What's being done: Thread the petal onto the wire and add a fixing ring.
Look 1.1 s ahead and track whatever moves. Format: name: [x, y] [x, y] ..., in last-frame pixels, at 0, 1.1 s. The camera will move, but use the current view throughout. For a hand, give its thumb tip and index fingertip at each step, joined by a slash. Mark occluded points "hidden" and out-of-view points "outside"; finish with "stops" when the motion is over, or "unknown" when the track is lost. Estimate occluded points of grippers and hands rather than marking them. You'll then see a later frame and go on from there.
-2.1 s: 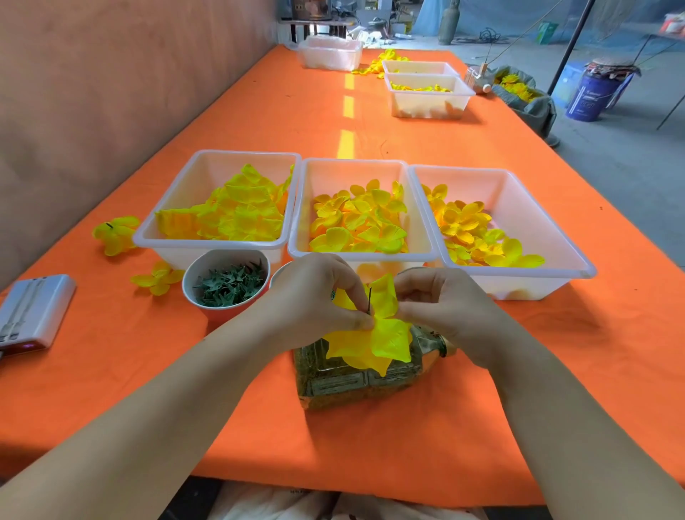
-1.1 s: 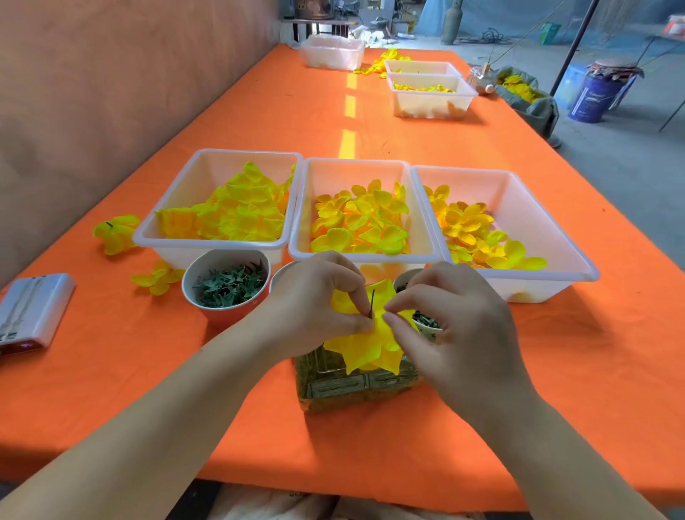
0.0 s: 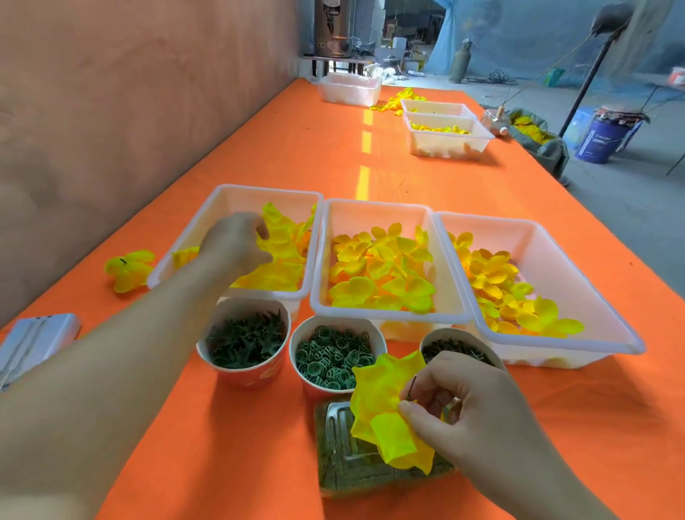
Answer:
left hand: [269, 258]/[262, 238] [280, 281]/[280, 276]

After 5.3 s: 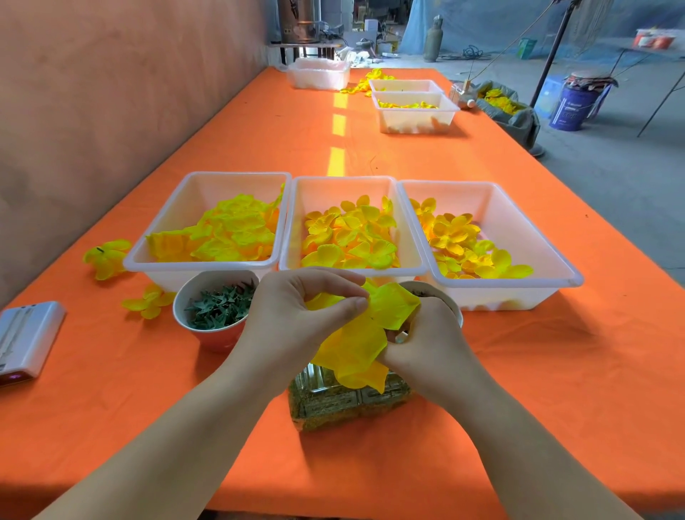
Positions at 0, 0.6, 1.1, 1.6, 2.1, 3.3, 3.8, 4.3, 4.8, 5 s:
yellow fabric flower on a stem: [361, 367] [362, 369] [356, 363] [358, 365] [359, 368] [360, 355] [368, 350] [361, 348] [350, 347] [350, 346]
yellow fabric petal layer: [362, 322] [365, 323] [372, 315] [366, 327] [363, 333] [364, 337] [370, 337] [361, 343] [350, 344] [350, 343]
left hand: [364, 303]/[367, 296] [367, 315]/[372, 303] [367, 310]/[363, 305] [360, 319]/[369, 312] [362, 326]/[355, 327] [366, 330]/[359, 332] [369, 332]/[360, 331] [367, 331]/[361, 332] [262, 279]/[257, 277] [241, 295]/[227, 294]
right hand: [353, 330]/[372, 336] [357, 334]/[375, 338] [352, 326]/[357, 331] [360, 335]/[382, 341] [358, 334]/[376, 339] [385, 363]/[385, 364] [409, 317]/[403, 318] [360, 330]/[359, 325] [351, 334]/[363, 336] [351, 334]/[362, 336]

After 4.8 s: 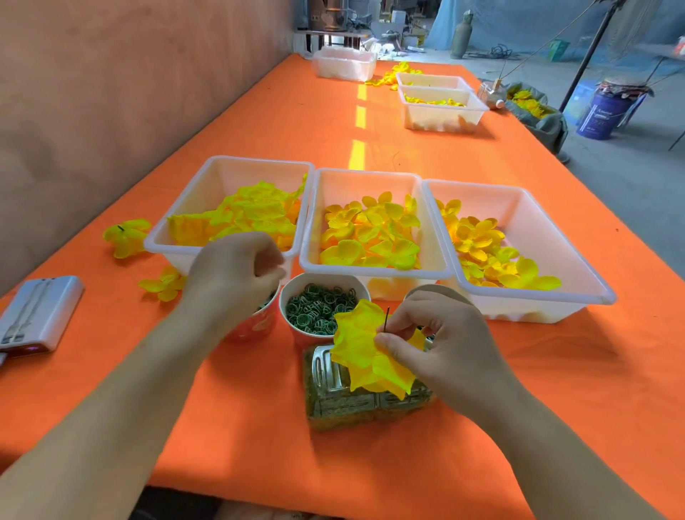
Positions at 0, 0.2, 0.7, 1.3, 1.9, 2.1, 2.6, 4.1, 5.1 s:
left hand: [284, 272]/[280, 269] [259, 285]/[245, 283] [257, 265]/[253, 273] [243, 266]/[239, 268] [287, 284]/[283, 277] [309, 297]/[306, 285] [266, 256]/[271, 253] [243, 284]/[259, 279] [248, 272]/[243, 274]

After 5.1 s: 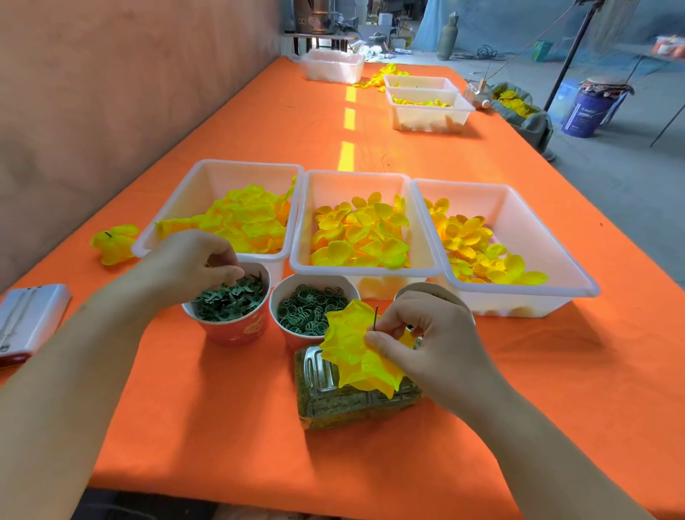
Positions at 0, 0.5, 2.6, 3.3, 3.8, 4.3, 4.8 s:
yellow fabric flower on a stem: [364, 347] [364, 348] [364, 348] [369, 359] stops
green plastic star-shaped calyx: hidden hidden hidden [388, 315] [382, 319] [381, 334] [373, 338]
left hand: [238, 274]/[233, 277] [279, 277]/[289, 267] [320, 297]/[317, 299] [385, 313]/[389, 301] [379, 309]/[383, 307] [379, 327]/[379, 326] [384, 318]/[381, 324]

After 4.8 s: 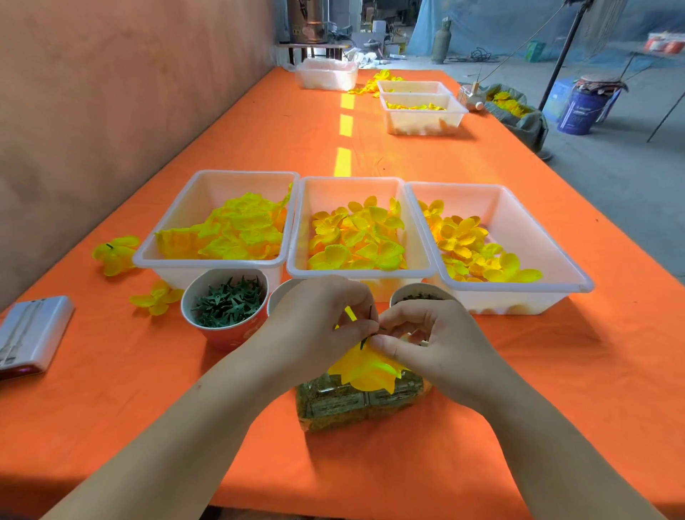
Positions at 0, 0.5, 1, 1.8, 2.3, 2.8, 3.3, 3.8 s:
left hand: [378, 318]/[374, 324] [370, 336]/[368, 333] [371, 336]/[368, 334] [368, 329]/[368, 326] [368, 331]/[366, 335] [369, 340]/[367, 341] [349, 340]/[359, 331] [356, 337]/[358, 339]

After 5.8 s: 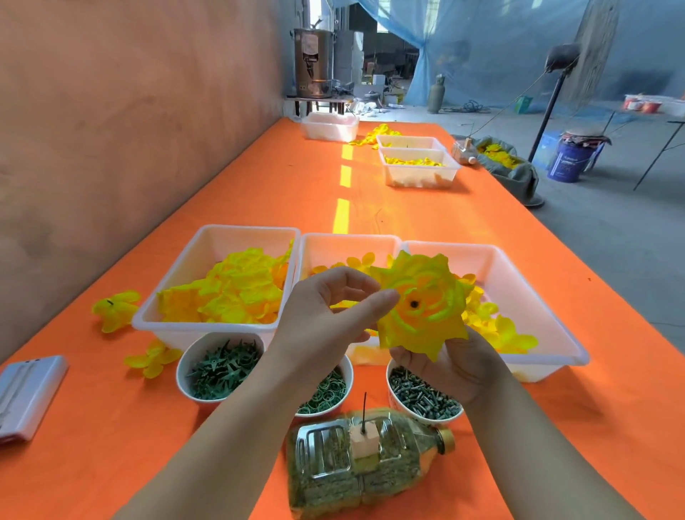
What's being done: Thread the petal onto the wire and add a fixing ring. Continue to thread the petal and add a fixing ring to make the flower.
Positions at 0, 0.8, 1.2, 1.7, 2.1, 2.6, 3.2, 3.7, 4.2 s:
yellow fabric flower on a stem: [420, 303] [408, 322] [394, 332] [392, 303] [384, 293] [375, 289] [335, 184] [302, 205] [302, 205]
left hand: [396, 297]/[385, 297] [352, 256]/[364, 271] [381, 305]/[382, 302] [380, 282]/[366, 287] [379, 293]/[375, 287] [364, 295]/[360, 294] [308, 289]/[302, 276] [301, 378]/[301, 356] [319, 343]/[321, 335]
right hand: [412, 303]/[393, 293] [414, 319]/[387, 294] [384, 339]/[368, 314] [408, 314]/[399, 306] [402, 300]/[401, 297] [388, 307]/[387, 310] [359, 254]/[381, 209] [389, 366]/[381, 365] [453, 334]/[447, 332]

